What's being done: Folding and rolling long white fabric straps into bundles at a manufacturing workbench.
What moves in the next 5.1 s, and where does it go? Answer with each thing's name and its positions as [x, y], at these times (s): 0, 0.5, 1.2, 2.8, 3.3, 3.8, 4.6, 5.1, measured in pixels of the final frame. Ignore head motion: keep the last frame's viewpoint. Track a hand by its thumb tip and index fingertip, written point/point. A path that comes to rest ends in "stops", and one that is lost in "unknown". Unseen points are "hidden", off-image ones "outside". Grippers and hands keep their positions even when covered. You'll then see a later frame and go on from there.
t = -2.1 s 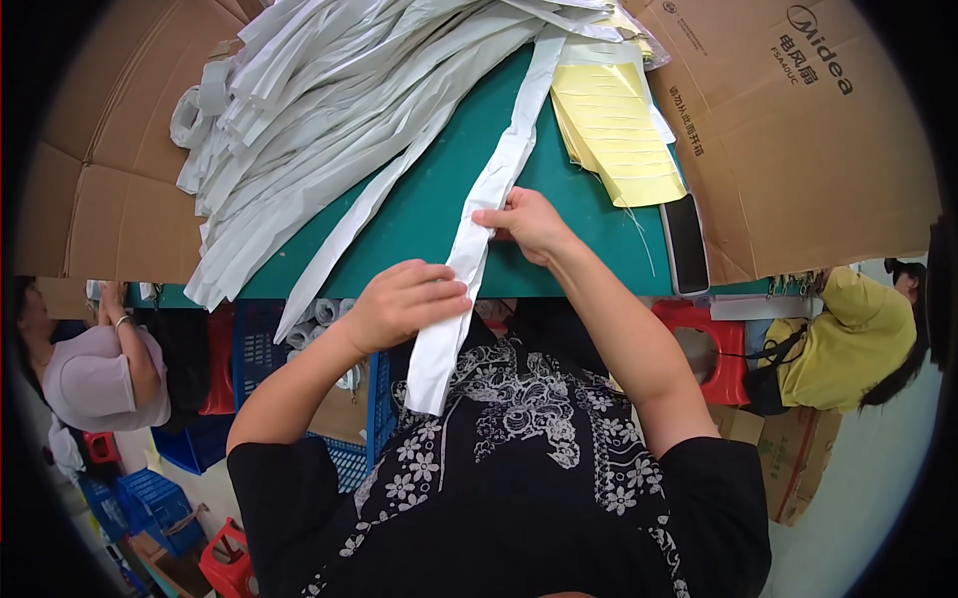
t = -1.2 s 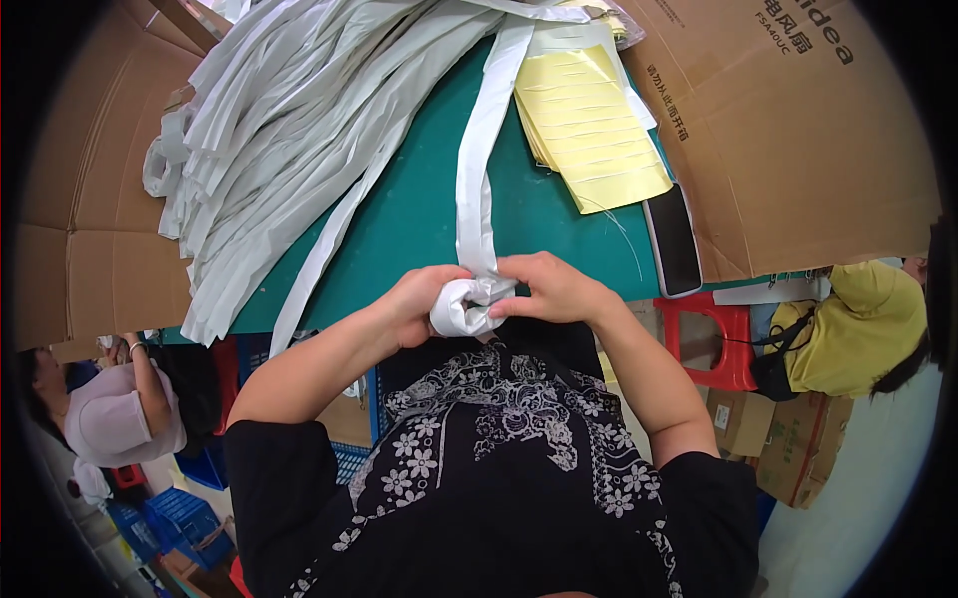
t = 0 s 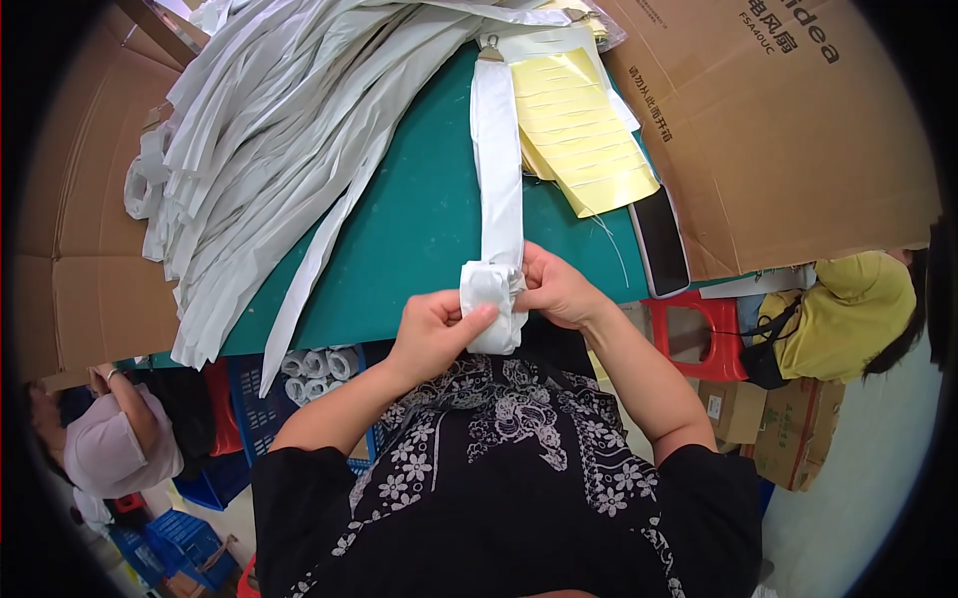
long white strap with metal clasp: [493, 292] [494, 282] [492, 300] [630, 216] [750, 207] [861, 258] [698, 208] [668, 132]
yellow backing sheet: [581, 130] [581, 130] [581, 130] [581, 130] [584, 139] [692, 363] [614, 357] [614, 357]
left hand: [489, 308]/[495, 312] [494, 335]/[493, 300] [485, 342]/[486, 341] [585, 233]/[580, 225] [540, 112]/[526, 113] [651, 347]/[666, 337] [577, 180]/[574, 169] [575, 185]/[574, 160]
right hand: [507, 301]/[485, 246] [499, 291]/[478, 296] [496, 314]/[474, 260] [655, 256]/[644, 223] [782, 258]/[765, 223] [867, 323]/[857, 270] [727, 232]/[703, 211] [693, 145]/[671, 136]

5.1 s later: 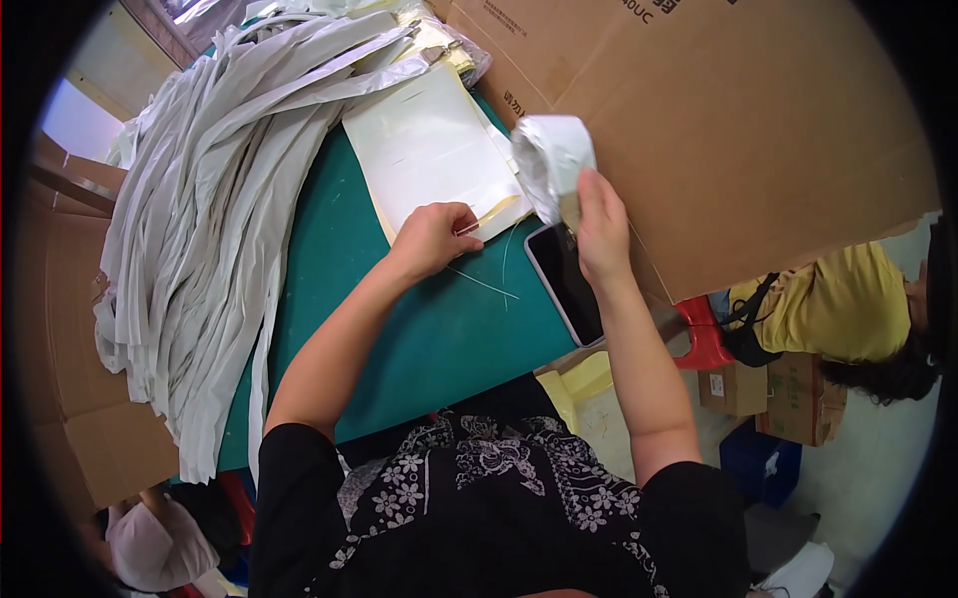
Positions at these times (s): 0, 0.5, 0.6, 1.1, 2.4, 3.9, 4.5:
long white strap with metal clasp: [551, 164] [477, 159] [478, 160] [474, 162] [562, 208] [425, 309] [414, 314]
small white adhesive strip: [488, 220] [483, 226] [488, 225] [156, 278] [426, 295] [448, 346] [436, 345]
left hand: [473, 250]/[466, 222] [479, 251]/[474, 230] [478, 252]/[472, 240] [183, 294]/[183, 286] [406, 317]/[406, 321] [433, 355]/[425, 366] [428, 354]/[430, 360]
right hand: [582, 172]/[558, 166] [493, 138]/[479, 154] [493, 140]/[479, 156] [488, 159]/[492, 179] [616, 247]/[574, 232] [457, 330]/[459, 310] [446, 340]/[443, 317]

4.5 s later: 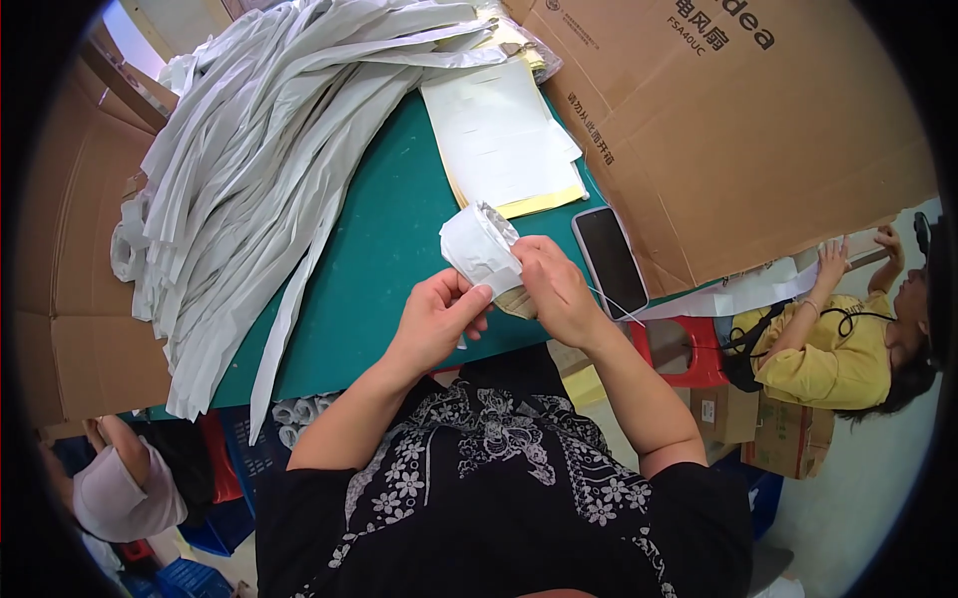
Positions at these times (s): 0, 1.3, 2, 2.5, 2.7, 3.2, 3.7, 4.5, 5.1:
long white strap with metal clasp: [482, 250] [466, 263] [481, 267] [495, 314] [488, 334] [485, 327] [484, 300] [483, 309] [194, 172]
small white adhesive strip: [498, 281] [499, 249] [500, 247] [487, 315] [481, 350] [484, 319] [494, 306] [490, 283] hidden
left hand: [488, 290]/[485, 299] [454, 334]/[489, 266] [489, 284]/[483, 240] [478, 314]/[491, 302] [478, 342]/[492, 324] [475, 328]/[493, 303] [477, 317]/[492, 284] [471, 304]/[470, 295] [215, 208]/[212, 192]
right hand: [512, 274]/[506, 259] [477, 321]/[513, 243] [495, 311]/[504, 282] [492, 317]/[490, 313] [499, 343]/[491, 338] [507, 291]/[483, 316] [508, 286]/[496, 299] [492, 291]/[472, 281] [482, 268]/[493, 236]

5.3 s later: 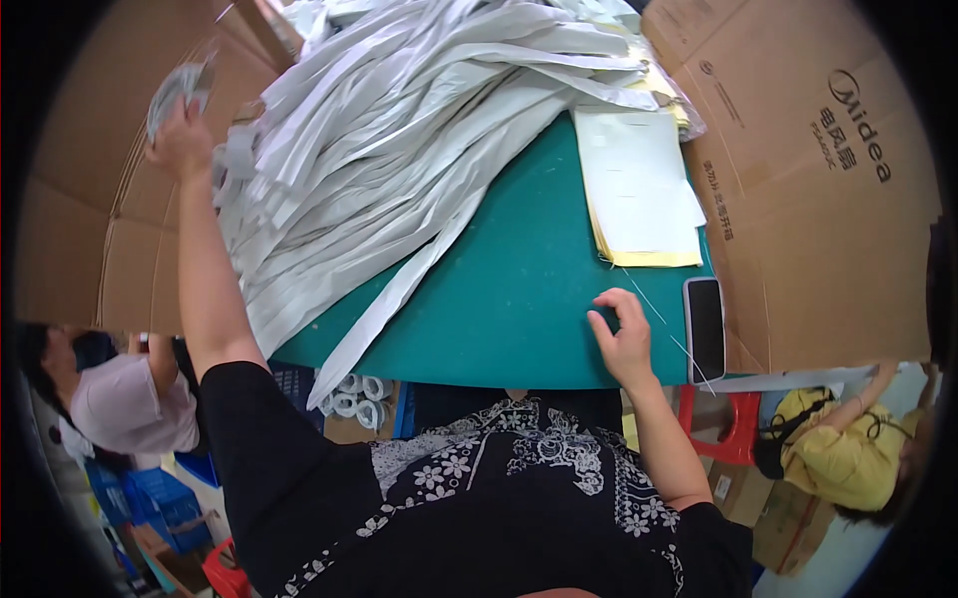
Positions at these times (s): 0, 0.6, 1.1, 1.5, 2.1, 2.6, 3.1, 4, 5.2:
long white strap with metal clasp: [177, 99] [220, 142] stops
long white strap with metal clasp: [449, 232] [450, 236] [561, 292] [576, 299] [586, 313] [559, 347] [551, 364] [593, 409] [620, 267]
left hand: [205, 106]/[195, 98] [422, 283]/[415, 270] [525, 336]/[526, 315] [580, 266]/[581, 276] [536, 388]/[554, 383] [520, 370]/[537, 375] [534, 318]/[552, 346] [558, 412]/[576, 417] [598, 291]/[611, 287]
right hand: [596, 316]/[604, 304] [578, 321]/[582, 313] [555, 305]/[543, 303] [558, 322]/[546, 321] [575, 300]/[560, 292] [567, 302]/[542, 299] [551, 363]/[546, 351] [598, 351]/[556, 345] [649, 118]/[652, 144]

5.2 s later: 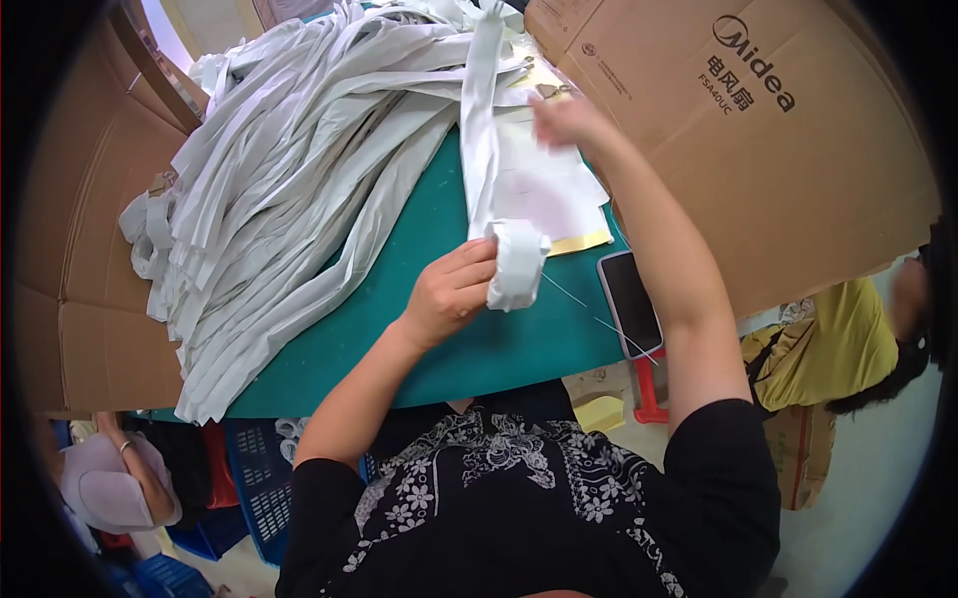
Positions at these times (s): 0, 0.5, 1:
long white strap with metal clasp: [512, 260] [520, 344] [500, 344]
left hand: [499, 289]/[510, 282] [511, 378]/[512, 369] [504, 339]/[503, 350]
right hand: [528, 108]/[537, 133] [498, 278]/[481, 280] [513, 326]/[489, 305]

